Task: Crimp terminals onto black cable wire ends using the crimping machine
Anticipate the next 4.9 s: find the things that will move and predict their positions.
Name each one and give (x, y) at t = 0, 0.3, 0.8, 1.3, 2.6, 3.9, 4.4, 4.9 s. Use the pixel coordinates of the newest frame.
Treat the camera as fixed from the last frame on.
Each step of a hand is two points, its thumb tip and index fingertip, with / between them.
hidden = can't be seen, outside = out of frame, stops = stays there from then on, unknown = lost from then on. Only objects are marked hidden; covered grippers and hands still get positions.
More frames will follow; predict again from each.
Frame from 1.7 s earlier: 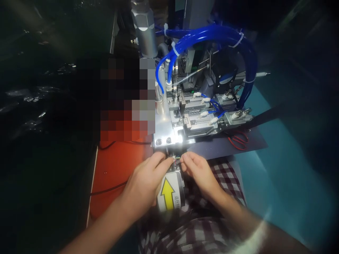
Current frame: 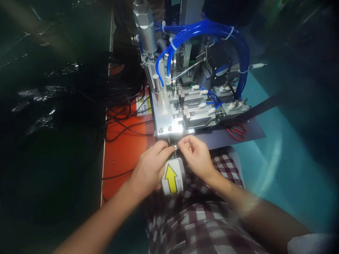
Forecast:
black cable: (118, 176) (117, 177) (117, 173) (115, 175) (147, 153) (77, 175) hidden hidden
black cable: hidden hidden hidden hidden hidden hidden (78, 182) (116, 171)
left hand: (168, 154)/(175, 150) (166, 156)/(175, 150) (163, 154)/(172, 149) (162, 154)/(171, 149) (126, 164)/(139, 152) (61, 201)/(60, 201) (63, 199)/(92, 179) (176, 191)/(180, 187)
right hand: (179, 143)/(180, 147) (180, 142)/(183, 152) (178, 143)/(182, 151) (177, 142)/(183, 151) (180, 142)/(184, 152) (187, 214)/(196, 215) (180, 231)/(175, 229) (186, 181)/(184, 176)

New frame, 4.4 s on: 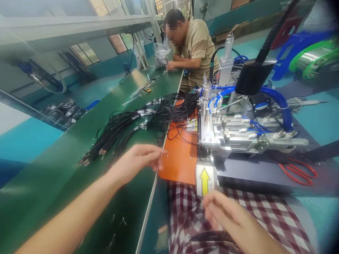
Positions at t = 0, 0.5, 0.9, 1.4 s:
black cable: (162, 150) (178, 151) (185, 145) (177, 150)
left hand: (158, 153)/(165, 152) (210, 177)/(212, 177) (222, 166)/(220, 172) (213, 168)/(211, 173)
right hand: (209, 201)/(204, 209) (218, 173)/(217, 172) (226, 167)/(228, 170) (222, 162)/(220, 165)

